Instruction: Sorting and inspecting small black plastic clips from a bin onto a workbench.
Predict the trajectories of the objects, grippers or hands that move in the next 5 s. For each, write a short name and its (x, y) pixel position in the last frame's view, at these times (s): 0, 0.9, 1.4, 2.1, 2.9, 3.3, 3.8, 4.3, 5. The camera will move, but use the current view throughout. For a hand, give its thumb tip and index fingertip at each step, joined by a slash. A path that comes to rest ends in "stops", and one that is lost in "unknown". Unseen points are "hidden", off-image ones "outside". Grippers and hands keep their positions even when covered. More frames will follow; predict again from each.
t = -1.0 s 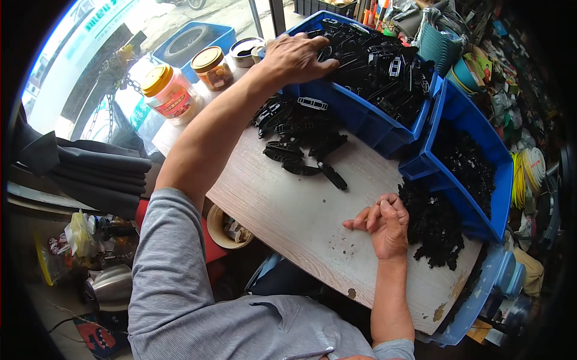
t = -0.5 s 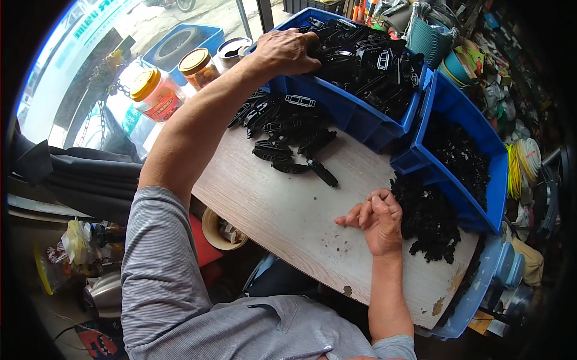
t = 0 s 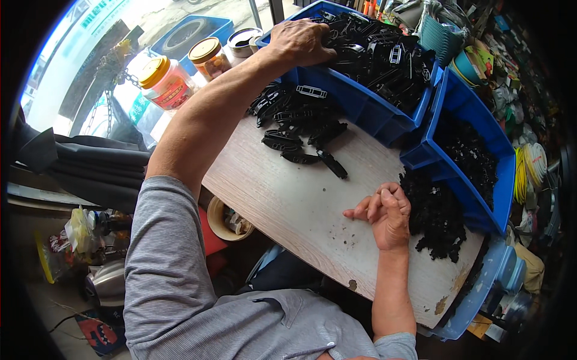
handful of black plastic clips: (326, 40) (279, 49) (293, 97) hidden hidden hidden hidden hidden hidden
handful of black plastic clips: hidden hidden hidden hidden (350, 49) (344, 46) (307, 36) (263, 87) hidden
left hand: (333, 53)/(324, 35) (297, 51)/(285, 35) (303, 99)/(294, 80) (340, 58)/(337, 39) (356, 59)/(355, 43) (347, 50)/(351, 44) (310, 15)/(306, 5) (267, 77)/(263, 68) (263, 68)/(260, 65)

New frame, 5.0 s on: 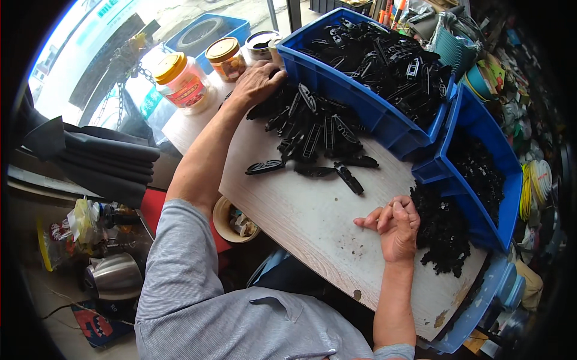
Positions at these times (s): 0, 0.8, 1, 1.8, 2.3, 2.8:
handful of black plastic clips: hidden hidden hidden (385, 52) (378, 51) (324, 37)
left hand: (281, 72)/(278, 68) (437, 59)/(423, 29) (429, 61)/(415, 38) (388, 61)/(384, 47) (383, 53)/(377, 42) (342, 37)/(334, 26)

